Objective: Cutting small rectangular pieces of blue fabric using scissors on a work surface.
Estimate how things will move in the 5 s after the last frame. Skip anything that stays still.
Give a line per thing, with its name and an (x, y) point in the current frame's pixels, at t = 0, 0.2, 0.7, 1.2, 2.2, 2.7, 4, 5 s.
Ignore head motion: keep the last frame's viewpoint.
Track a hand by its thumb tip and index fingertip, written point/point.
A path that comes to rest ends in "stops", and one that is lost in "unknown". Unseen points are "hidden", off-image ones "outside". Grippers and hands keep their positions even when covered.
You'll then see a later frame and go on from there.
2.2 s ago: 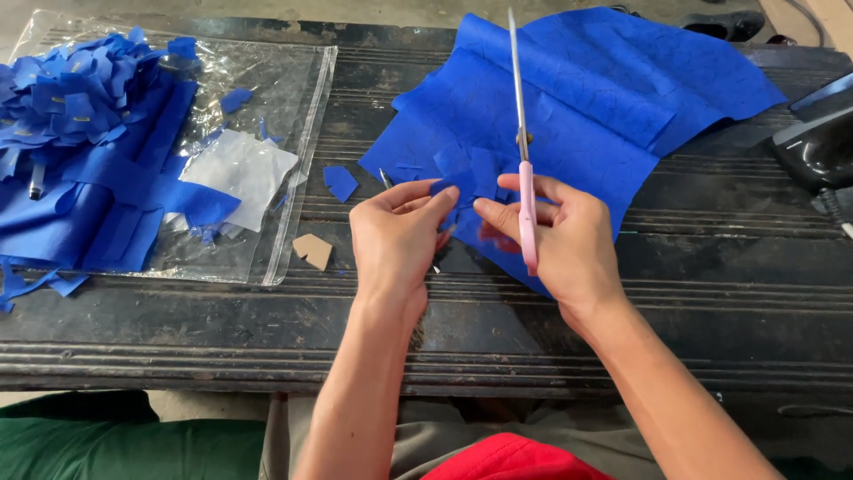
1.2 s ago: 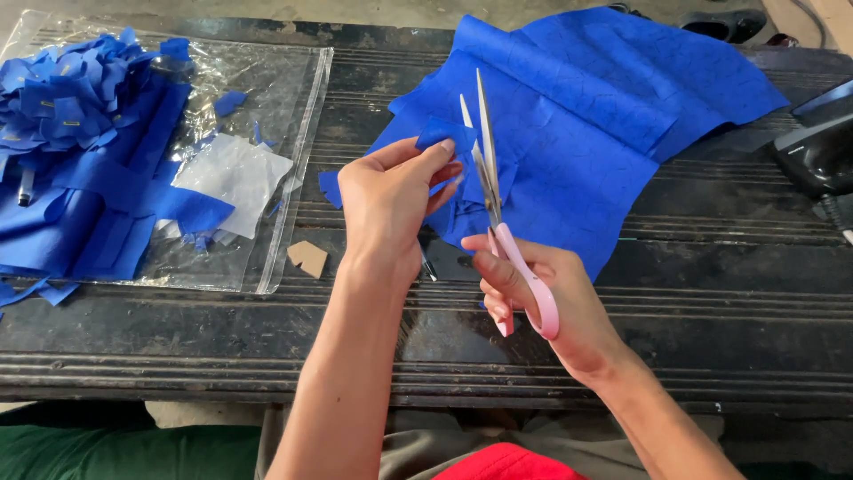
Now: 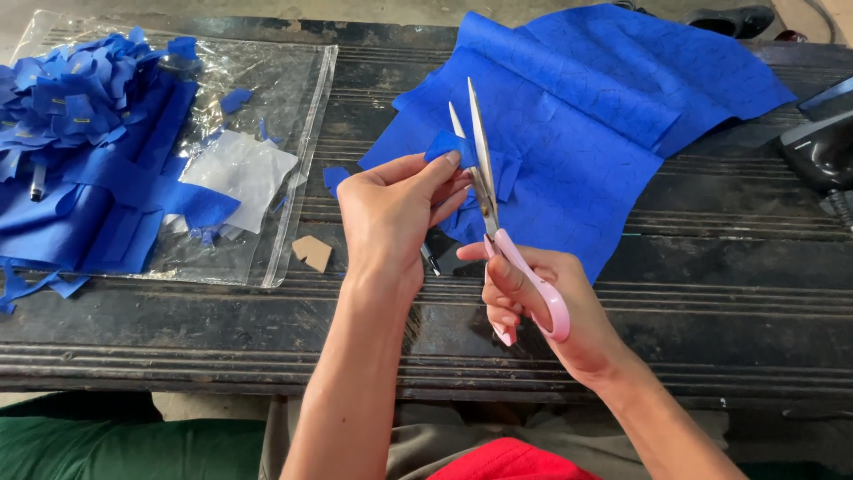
pink-handled scissors: (489, 220) (488, 221) (489, 218) (489, 220) (490, 220) (475, 231) (473, 237) (471, 237)
small angular blue fabric piece: (450, 148) (451, 148) (453, 150) (453, 154) (433, 151) (428, 155) (431, 165) (431, 167)
left hand: (460, 154)/(451, 162) (461, 153)/(455, 160) (463, 154)/(459, 163) (463, 158)/(457, 167) (442, 155)/(425, 158) (432, 166)/(431, 165) (433, 164)/(440, 171) (432, 165)/(439, 175)
right hand: (489, 254)/(458, 256) (488, 257)/(457, 257) (489, 252)/(458, 255) (490, 257)/(460, 262) (488, 259)/(460, 265) (472, 276)/(448, 276) (471, 279)/(446, 282) (469, 276)/(443, 284)

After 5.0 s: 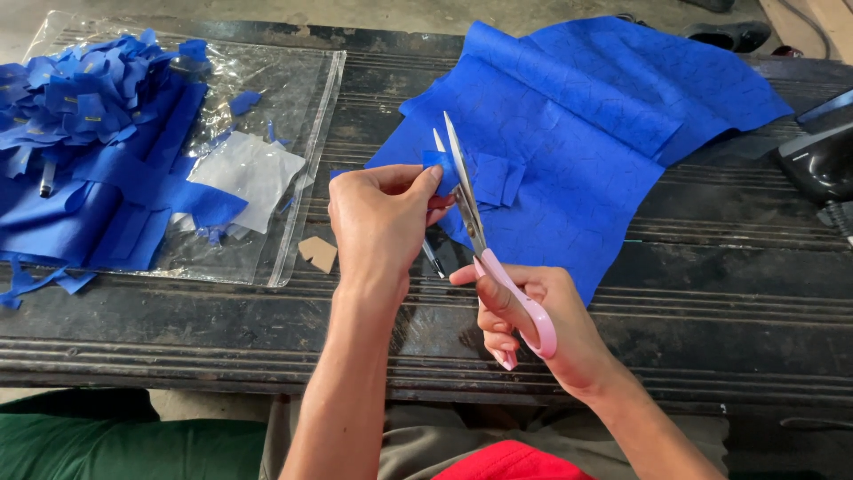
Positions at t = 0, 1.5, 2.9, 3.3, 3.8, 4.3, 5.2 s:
pink-handled scissors: (477, 239) (477, 241) (510, 224) (521, 222) (526, 222) (526, 222) (491, 227)
small angular blue fabric piece: (440, 169) (435, 168) hidden (347, 182) stops
small rectangular blue fabric piece: hidden hidden hidden (480, 174) (480, 171) (473, 173) (432, 156)
left hand: (440, 168)/(447, 178) (434, 173)/(437, 175) (409, 165)/(406, 156) (495, 207)/(469, 193) (499, 195)/(470, 182) (497, 181)/(477, 174) (443, 165)/(430, 163)
right hand: (475, 277)/(448, 285) (460, 275)/(509, 331) (485, 262)/(483, 279) (492, 264)/(490, 265) (498, 258)/(495, 262) (501, 256)/(497, 272) (464, 277)/(465, 268)

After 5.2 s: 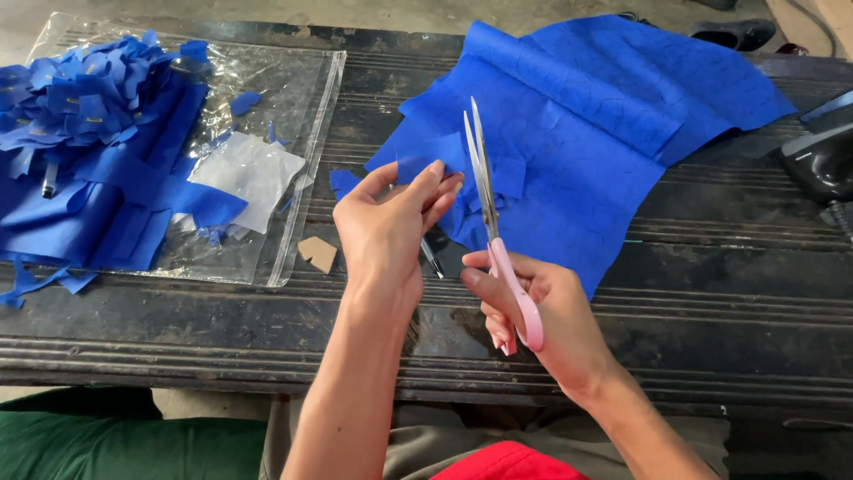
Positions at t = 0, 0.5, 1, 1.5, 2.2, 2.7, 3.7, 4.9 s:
small rectangular blue fabric piece: (431, 156) (432, 154) (429, 155) (429, 151) (442, 149) (452, 155) (446, 153) (441, 156)
left hand: (441, 165)/(429, 163) (424, 164)/(433, 167) (423, 163)/(430, 164) (429, 168)/(421, 169) (445, 158)/(434, 163) (456, 166)/(443, 171) (452, 162)/(442, 167) (450, 161)/(433, 171)
right hand: (463, 277)/(464, 268) (461, 283)/(460, 274) (466, 277)/(465, 270) (466, 283)/(465, 276) (471, 284)/(450, 288) (478, 276)/(455, 289) (479, 276)/(464, 301) (467, 281)/(493, 323)

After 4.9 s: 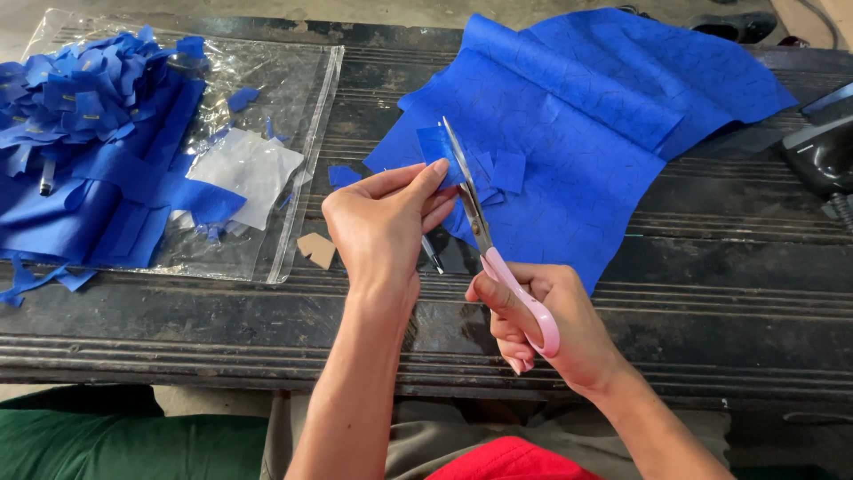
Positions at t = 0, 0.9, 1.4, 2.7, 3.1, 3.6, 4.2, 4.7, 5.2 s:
small rectangular blue fabric piece: (440, 152) (418, 143) (412, 141) (438, 153) (439, 152) stops
left hand: (449, 157)/(432, 167) (412, 157)/(411, 161) (409, 149)/(400, 150) (447, 155)/(419, 162) (450, 155)/(424, 161) (451, 155)/(425, 161) (452, 156)/(424, 162) (451, 152)/(425, 159) (453, 149)/(425, 158)
right hand: (466, 277)/(494, 320) (468, 281)/(471, 309) (474, 288)/(468, 309) (483, 282)/(472, 303) (484, 279)/(471, 303) (486, 275)/(481, 304) (485, 274)/(487, 305) stops

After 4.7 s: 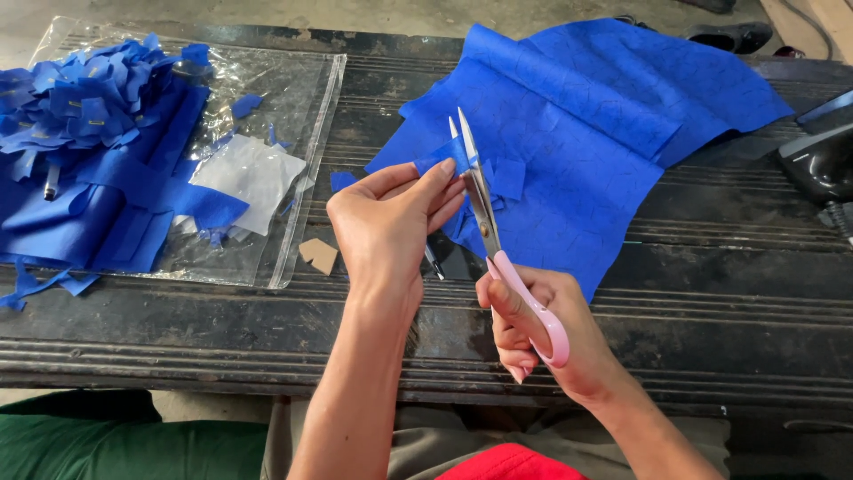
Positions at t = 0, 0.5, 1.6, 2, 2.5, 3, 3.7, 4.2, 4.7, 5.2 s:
small rectangular blue fabric piece: (443, 157) (443, 154) (437, 159) (425, 160) (435, 159) (449, 158) (455, 155) (462, 152) stops
left hand: (453, 160)/(427, 167) (455, 157)/(427, 166) (447, 163)/(419, 165) (429, 161)/(416, 163) (441, 170)/(428, 166) (449, 167)/(442, 157) (459, 162)/(429, 158) stops
right hand: (486, 280)/(489, 312) (486, 279)/(488, 311) (489, 275)/(490, 306) (494, 290)/(473, 308) (486, 282)/(465, 304) (489, 289)/(461, 307) (489, 287)/(462, 310) (507, 281)/(467, 304) (511, 283)/(469, 303) (504, 278)/(483, 307)

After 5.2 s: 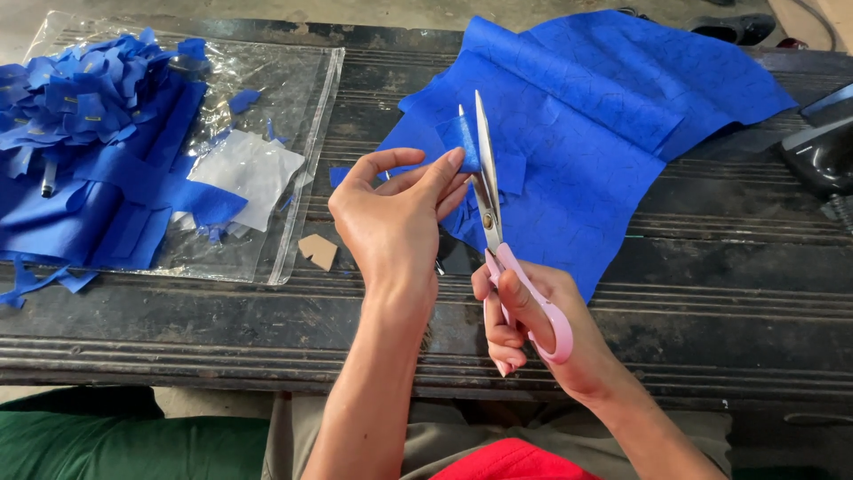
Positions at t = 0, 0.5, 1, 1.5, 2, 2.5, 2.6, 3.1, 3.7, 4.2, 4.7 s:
small rectangular blue fabric piece: (458, 143) (456, 140) (448, 146) (449, 160) (456, 172) (459, 171) (458, 170) (457, 168) (451, 170) (452, 170) (451, 162)
left hand: (460, 150)/(424, 156) (461, 148)/(425, 156) (450, 154)/(437, 152) (446, 166)/(449, 163) (453, 169)/(457, 171) (456, 168)/(465, 173) (456, 170)/(465, 175) (454, 164)/(464, 172) (441, 165)/(454, 172) (440, 166)/(449, 171) (441, 161)/(450, 159)
right hand: (504, 272)/(482, 302) (491, 270)/(486, 303) (498, 263)/(477, 293) (483, 275)/(469, 306) (485, 277)/(470, 305) (484, 274)/(474, 303) (484, 274)/(473, 303) (490, 270)/(484, 307) (484, 275)/(489, 310) (488, 268)/(482, 300) (484, 277)/(475, 306)

